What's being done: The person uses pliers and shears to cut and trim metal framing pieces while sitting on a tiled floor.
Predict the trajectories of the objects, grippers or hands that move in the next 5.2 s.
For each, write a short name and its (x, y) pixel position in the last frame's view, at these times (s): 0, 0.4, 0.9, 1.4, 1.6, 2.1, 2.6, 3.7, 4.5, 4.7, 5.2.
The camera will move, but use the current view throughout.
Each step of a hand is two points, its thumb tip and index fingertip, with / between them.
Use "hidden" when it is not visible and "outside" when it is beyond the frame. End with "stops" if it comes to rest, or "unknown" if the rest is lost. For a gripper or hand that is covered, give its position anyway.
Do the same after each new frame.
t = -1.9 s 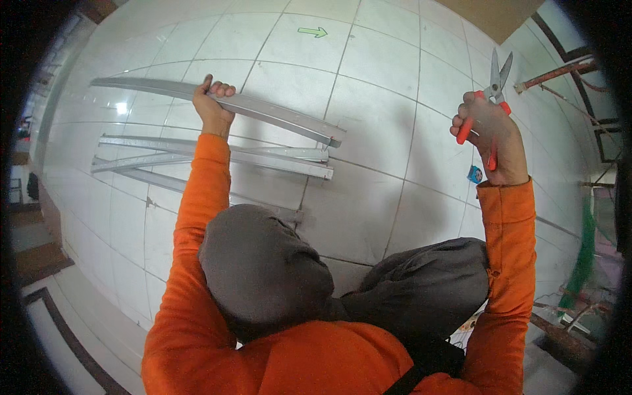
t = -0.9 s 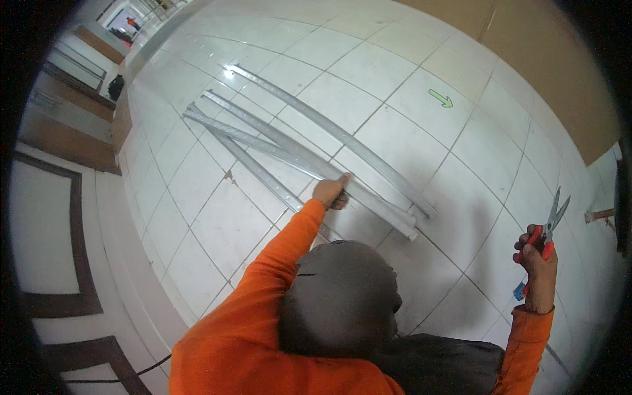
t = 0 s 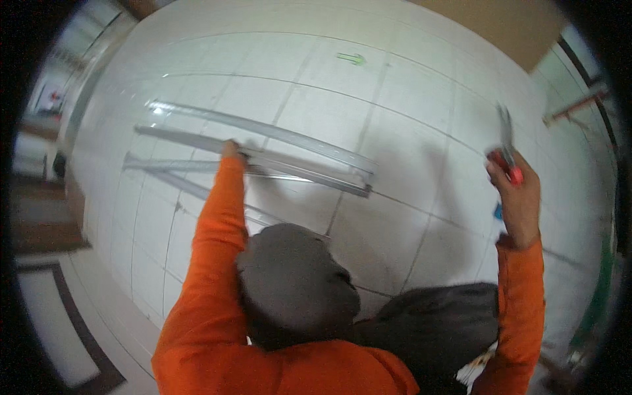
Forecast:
red-handled metal shears: (510, 158) (485, 130) (519, 124) (509, 134) (543, 89) (506, 90) (478, 110) (484, 114) (476, 116) (471, 108) (483, 102)
silver metal framing channel: (242, 153) (228, 85) outside outside outside hidden hidden outside outside outside outside
left hand: (236, 142)/(241, 145) (180, 60)/(193, 61) unknown
right hand: (490, 162)/(490, 154) (472, 143)/(472, 137) (503, 130)/(496, 123) (505, 149)/(507, 141) (544, 110)/(557, 103) (506, 109)/(520, 103) (467, 116)/(466, 119) (480, 130)/(479, 135) (459, 124)/(463, 128) (456, 118)/(467, 123) (470, 110)/(482, 120)

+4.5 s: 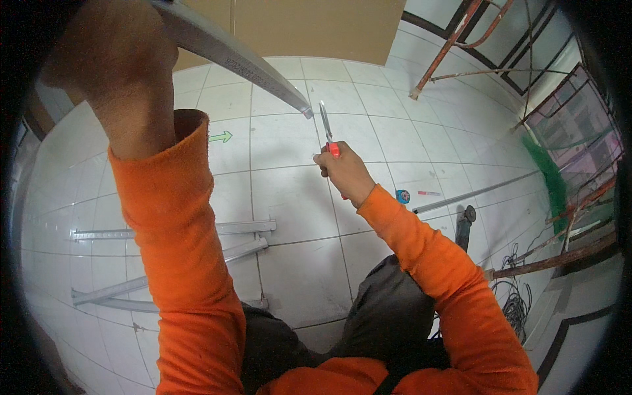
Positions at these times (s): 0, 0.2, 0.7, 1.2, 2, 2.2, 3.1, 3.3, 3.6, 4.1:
red-handled metal shears: (330, 141) (323, 137) (332, 127) (332, 125) (345, 131) (337, 133) (330, 129) (327, 134) (350, 120) (345, 109)
silver metal framing channel: (173, 20) (194, 27) (184, 22) (215, 25) (100, 52) (57, 99) (65, 122) (63, 124) (69, 109) (72, 112)
right hand: (317, 157)/(325, 156) (312, 153)/(327, 150) (322, 140)/(339, 141) (321, 138)/(337, 138) (333, 138)/(333, 143) (329, 145)/(322, 146) (319, 150)/(320, 161) (314, 152)/(322, 163) (330, 128)/(330, 142) (333, 118)/(345, 100)

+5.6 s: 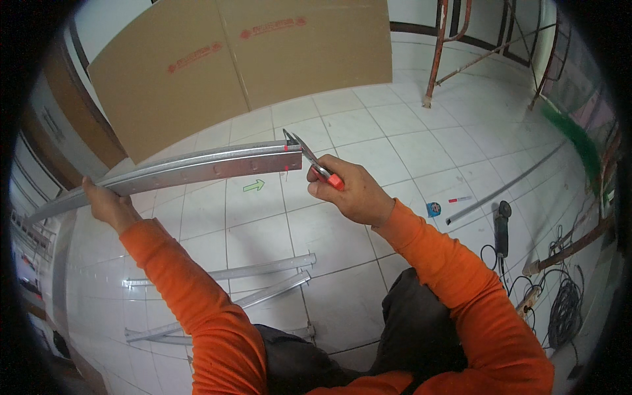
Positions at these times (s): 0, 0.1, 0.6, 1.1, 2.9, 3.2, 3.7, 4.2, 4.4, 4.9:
red-handled metal shears: (320, 169) (320, 169) (329, 167) (342, 146) (361, 141) (362, 134) (358, 81) (320, 117) (247, 124) (317, 142)
silver metal framing channel: (118, 186) (118, 186) (122, 176) (125, 176) (123, 172) (116, 155) (145, 145) (225, 92) (265, 139) (221, 139)
left hand: (87, 175)/(99, 178) (85, 176)/(98, 179) (85, 173)/(94, 164) (102, 173)/(90, 180) (114, 160)/(86, 170) (134, 143)/(106, 151) (175, 120)/(185, 101) (162, 95)/(152, 79) (200, 111)/(236, 86) (186, 87)/(219, 99)
right hand: (312, 188)/(317, 183) (311, 186)/(317, 181) (320, 176)/(329, 182) (329, 160)/(335, 142) (346, 151)/(348, 152) (348, 145)/(356, 128) (339, 105)/(342, 56) (290, 132)/(295, 110) (204, 93)/(216, 77) (306, 157)/(322, 146)

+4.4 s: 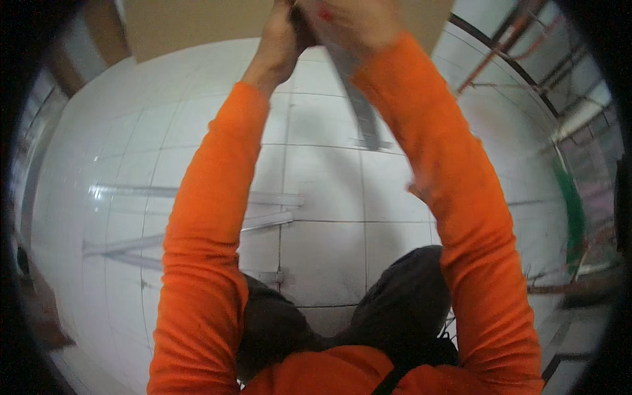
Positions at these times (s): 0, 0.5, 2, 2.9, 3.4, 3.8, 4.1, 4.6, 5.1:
red-handled metal shears: (324, 14) (377, 68) (355, 109) stops
silver metal framing channel: (331, 39) (288, 15) (392, 17) (368, 7) (353, 21) (354, 15) (351, 26) (353, 32) (356, 49)
right hand: outside (362, 77)/(377, 76) (346, 125)/(346, 130) (346, 123)/(350, 133) (345, 121)/(348, 123) (344, 124)/(346, 128) (345, 121)/(348, 129) (350, 121)/(353, 133) (351, 123)/(356, 127)

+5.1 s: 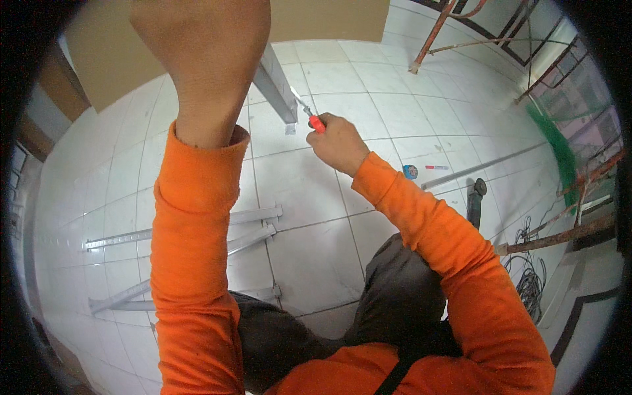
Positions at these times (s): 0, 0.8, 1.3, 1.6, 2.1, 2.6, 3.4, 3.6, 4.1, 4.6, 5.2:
red-handled metal shears: (309, 114) (325, 98) (320, 116) (321, 117) (293, 121) (302, 115) (303, 105) (307, 104) (269, 146) (252, 160) (305, 86)
silver metal framing channel: (269, 67) (181, 34) (171, 42) (139, 35) (85, 97) (87, 104) (90, 96) (91, 95) (101, 118) (108, 121) (100, 104)
right hand: (306, 130)/(315, 132) (328, 118)/(334, 102) (335, 129)/(338, 111) (314, 139)/(305, 135) (292, 158)/(274, 146) (300, 149)/(280, 135) (299, 137)/(289, 131) (299, 133)/(293, 123) (276, 188)/(265, 168) (268, 197)/(273, 155) (311, 115)/(327, 88)

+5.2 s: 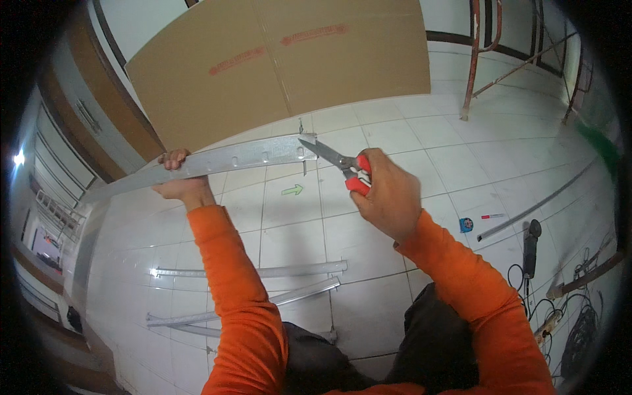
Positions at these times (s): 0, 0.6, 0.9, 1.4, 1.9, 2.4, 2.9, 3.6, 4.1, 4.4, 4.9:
red-handled metal shears: (349, 166) (358, 173) (346, 176) (347, 172) (351, 171) (354, 171) (358, 176) (333, 160) (329, 169) stops
silver metal framing channel: (188, 166) (176, 165) (176, 166) (180, 163) (176, 162) (178, 159) (176, 163) (166, 166) (172, 162) stops
left hand: (150, 177)/(159, 162) (132, 182)/(146, 160) (132, 183)/(145, 162) (132, 186)/(148, 159) (128, 186)/(146, 158) (126, 184)/(146, 154) (125, 181)/(143, 157) (146, 152)/(156, 156) (152, 145)/(161, 148) (150, 146)/(159, 150) (152, 144)/(162, 145)
right hand: (355, 189)/(365, 166) (352, 198)/(346, 193) (343, 201)/(338, 195) (342, 194)/(344, 195) (342, 191)/(350, 195) (344, 192)/(353, 198) (344, 189)/(355, 199) (326, 181)/(331, 164) (323, 189)/(331, 172) (326, 186)/(334, 171) (325, 186)/(335, 178)

